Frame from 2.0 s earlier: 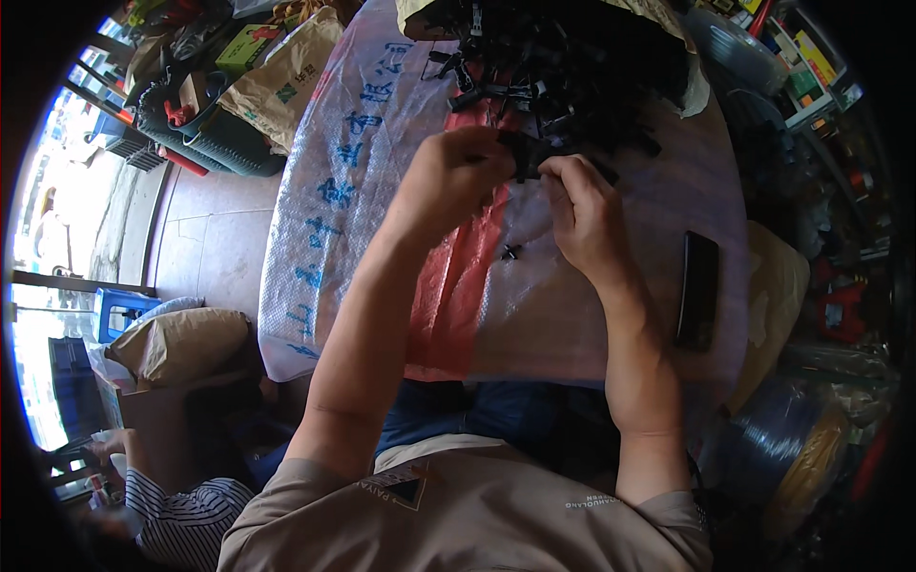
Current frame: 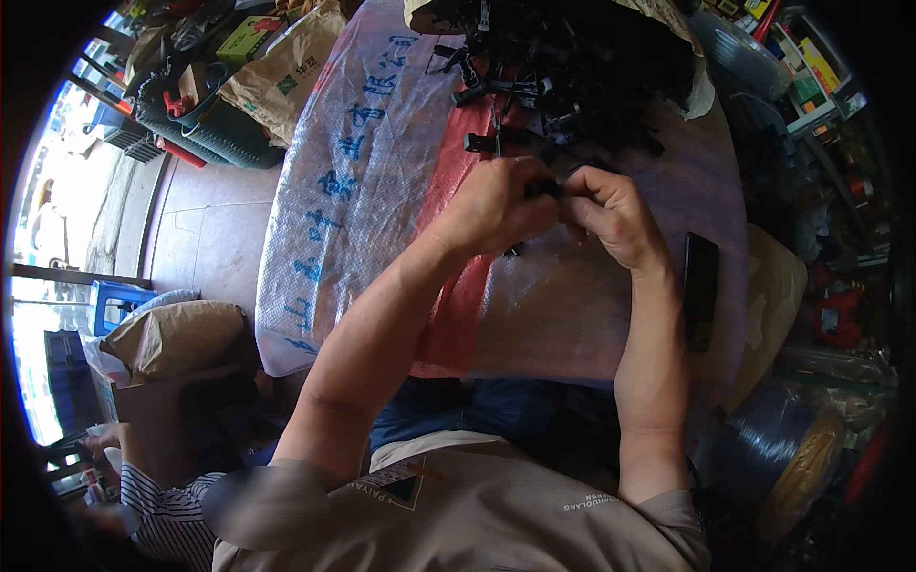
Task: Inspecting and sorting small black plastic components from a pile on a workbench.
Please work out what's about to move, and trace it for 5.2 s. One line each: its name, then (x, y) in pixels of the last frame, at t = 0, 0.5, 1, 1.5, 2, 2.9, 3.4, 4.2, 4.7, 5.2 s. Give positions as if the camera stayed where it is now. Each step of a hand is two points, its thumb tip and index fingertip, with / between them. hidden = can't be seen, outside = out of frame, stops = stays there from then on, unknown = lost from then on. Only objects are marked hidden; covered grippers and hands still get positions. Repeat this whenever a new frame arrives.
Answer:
handful of black plastic parts: (535, 187) (450, 145) (519, 173) (522, 169) (526, 171) (530, 205) (545, 199) (481, 169) (492, 195) (429, 137)
black plastic component: hidden (569, 168) (565, 172) (554, 161) (557, 163) (563, 181) (563, 198) hidden hidden hidden
black plastic component: hidden hidden hidden hidden hidden hidden hidden (554, 145) (552, 167) (606, 163)
left hand: (545, 207)/(547, 188) (446, 102)/(459, 102) (565, 190)/(556, 153) (546, 165)/(544, 151) (553, 172)/(546, 160) (561, 184)/(560, 173) (559, 216)/(561, 199) (496, 123)/(511, 131) (512, 162)/(520, 158) (431, 84)/(442, 87)
right hand: (559, 205)/(556, 207) (564, 174)/(563, 160) (594, 160)/(578, 161) (572, 164)/(560, 155) (575, 167)/(562, 153) (577, 186)/(574, 186) (573, 210)/(567, 209) (573, 167)/(579, 149) (584, 177)/(573, 165) (609, 165)/(606, 155)

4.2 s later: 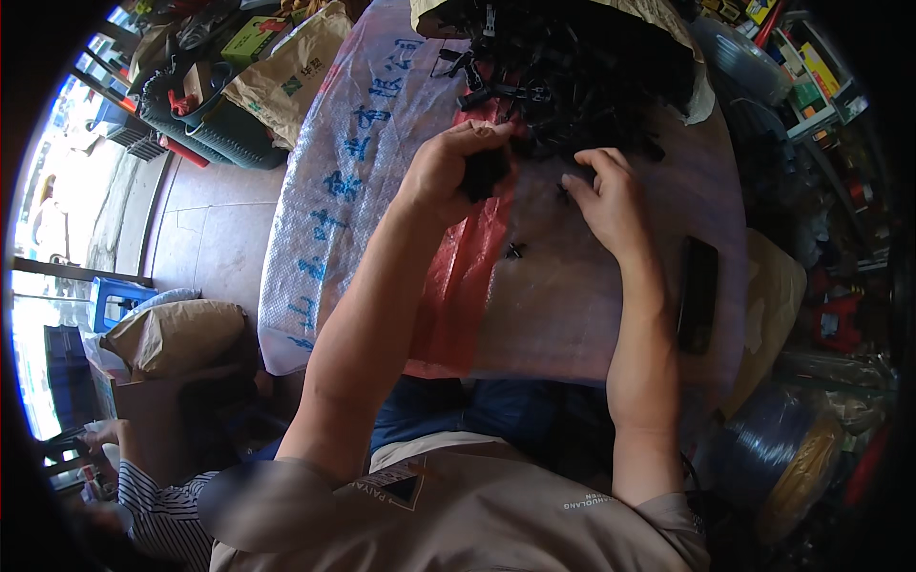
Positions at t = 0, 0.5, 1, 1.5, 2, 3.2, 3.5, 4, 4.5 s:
handful of black plastic parts: (484, 172) (494, 197) (434, 140) hidden hidden hidden hidden hidden hidden
black plastic component: (555, 149) (553, 171) (606, 167) (594, 177) (565, 171) (524, 140) (497, 165) (531, 186) (544, 166)
left hand: (499, 127)/(513, 135) (514, 165)/(522, 161) (436, 88)/(446, 91) (450, 117)/(443, 112) (566, 197)/(573, 149) (523, 148)/(547, 122) (502, 131)/(518, 102) (527, 131)/(567, 142) (564, 180)/(565, 168)
right hand: (574, 170)/(580, 153) (584, 181)/(574, 168) (609, 168)/(606, 159) (592, 174)/(593, 164) (573, 174)/(577, 171) (568, 173)/(565, 159) (543, 194)/(534, 184) (547, 190)/(549, 168) (580, 170)/(570, 163)

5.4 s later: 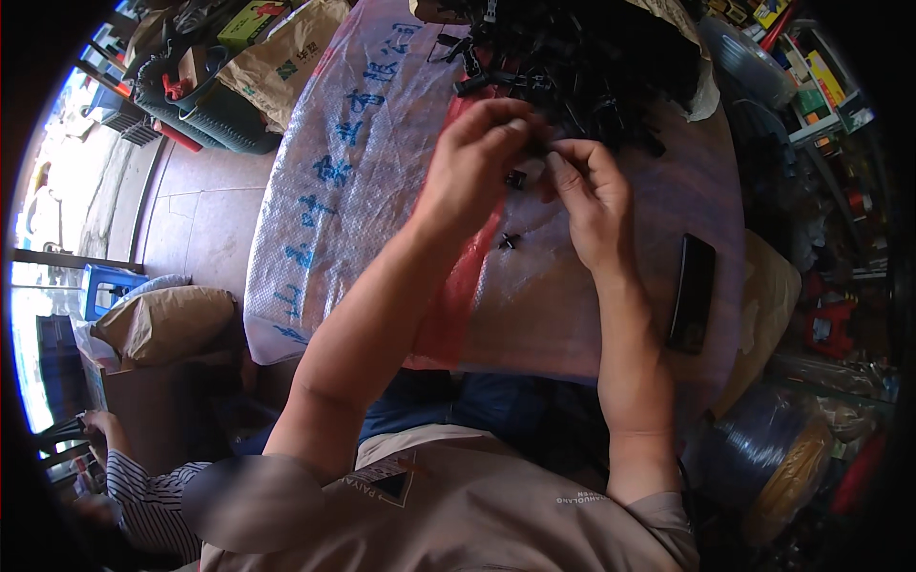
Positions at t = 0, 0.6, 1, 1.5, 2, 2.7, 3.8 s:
handful of black plastic parts: hidden (487, 145) (532, 157) (534, 172) (556, 172) (533, 202) (541, 167)
left hand: (515, 121)/(531, 111) (540, 156)/(530, 134) (549, 163)/(551, 147) (551, 174)/(544, 169) (557, 186)/(559, 180) (549, 174)/(563, 176) (558, 175)/(557, 160)
right hand: (553, 158)/(550, 154) (588, 154)/(577, 136) (584, 158)/(572, 139) (569, 171)/(558, 159) (568, 186)/(562, 190) (588, 177)/(583, 166) (580, 168)/(569, 151)

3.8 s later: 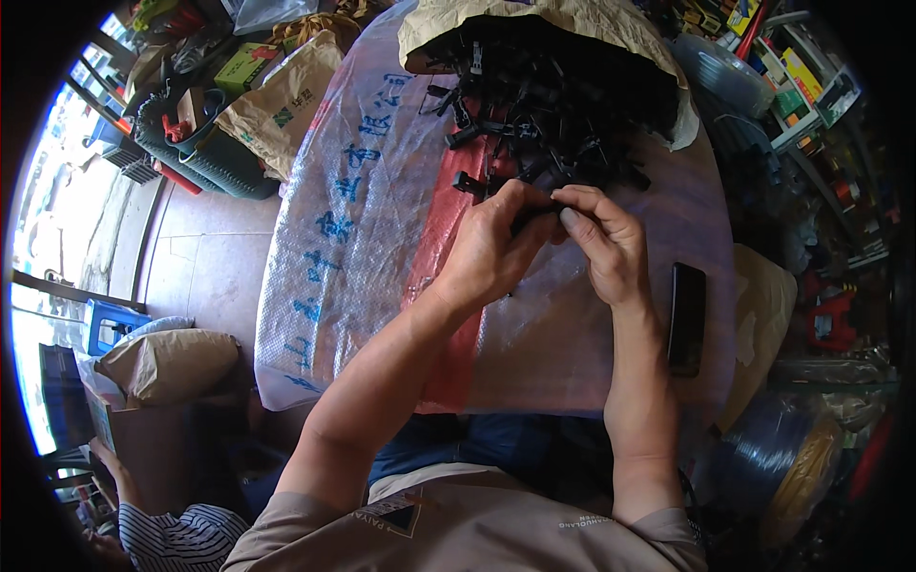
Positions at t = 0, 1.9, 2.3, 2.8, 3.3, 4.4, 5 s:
handful of black plastic parts: (532, 214) (516, 235) (481, 222) (473, 234) (511, 216) (513, 250) (518, 255)
black plastic component: hidden hidden (580, 180) (572, 196) (548, 211) (551, 213) (556, 217)
left hand: (549, 221)/(547, 207) (527, 200)/(538, 203) (485, 170)/(494, 172) (501, 183)/(509, 180) (556, 221)/(538, 205) (531, 197)/(542, 208) (539, 208)/(550, 217)
right hand: (569, 213)/(558, 197) (562, 201)/(581, 162) (561, 192)/(576, 174) (576, 213)/(578, 193) (573, 202)/(557, 190) (564, 222)/(555, 215) (564, 222)/(560, 224)

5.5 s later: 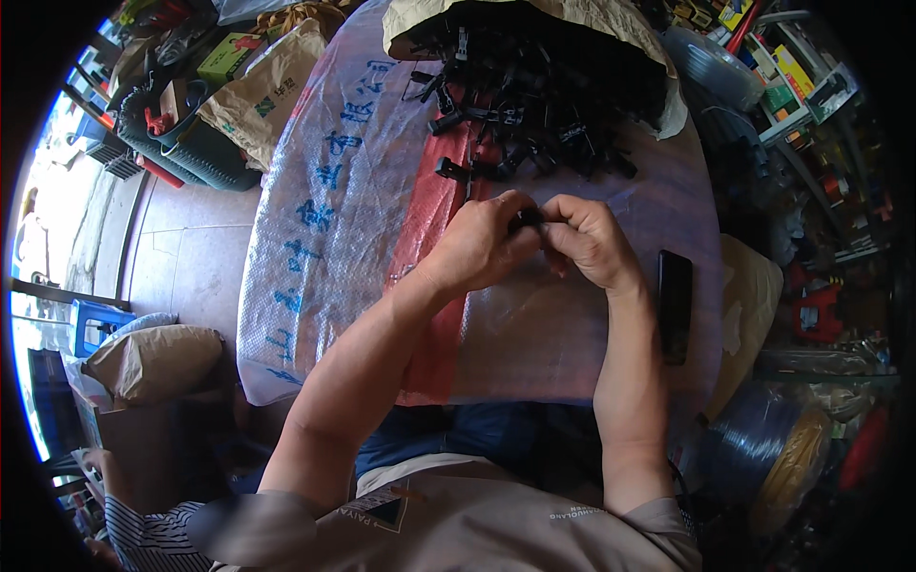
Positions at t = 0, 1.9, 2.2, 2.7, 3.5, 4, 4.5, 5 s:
handful of black plastic parts: (521, 220) (494, 196) (502, 207) (480, 220) (527, 228) (367, 139) hidden hidden
black plastic component: hidden hidden hidden hidden hidden (538, 199) (568, 189) (562, 181)
left hand: (530, 232)/(529, 216) (527, 203)/(525, 200) (531, 208)/(526, 201) (501, 177)/(510, 167) (534, 242)/(532, 232) (342, 95)/(361, 98) (431, 153)/(424, 132) (552, 185)/(549, 177)
right hand: (542, 225)/(536, 230) (542, 196)/(537, 191) (553, 202)/(546, 193) (544, 213)/(539, 190) (548, 239)/(548, 247) (544, 217)/(543, 181) (594, 181)/(583, 169) (583, 179)/(568, 160)

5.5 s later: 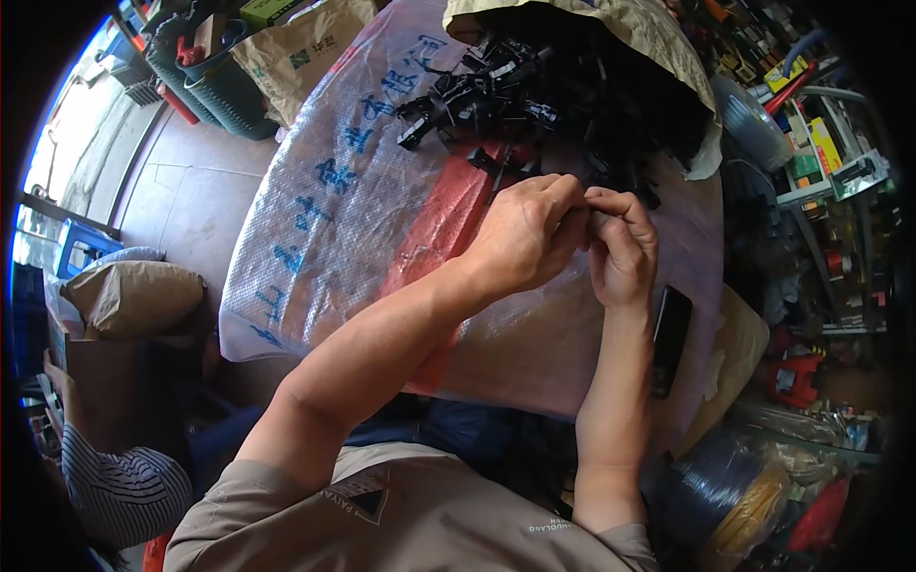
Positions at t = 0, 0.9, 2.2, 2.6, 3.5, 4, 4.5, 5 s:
black plastic component: (584, 209) (557, 214) (556, 197) (554, 209) (556, 229) (515, 204) (456, 155) hidden
left hand: (581, 215)/(573, 211) (556, 219)/(554, 220) (568, 210)/(564, 194) (568, 214)/(563, 209) (558, 244)/(557, 227) (539, 172)/(547, 177) (476, 119)/(479, 111) (421, 87)/(434, 68)
right hand: (600, 213)/(595, 201) (577, 222)/(579, 219) (591, 206)/(584, 189) (585, 212)/(577, 202) (571, 242)/(562, 241) (583, 188)/(590, 172) (555, 206)/(564, 181) (614, 154)/(634, 141)

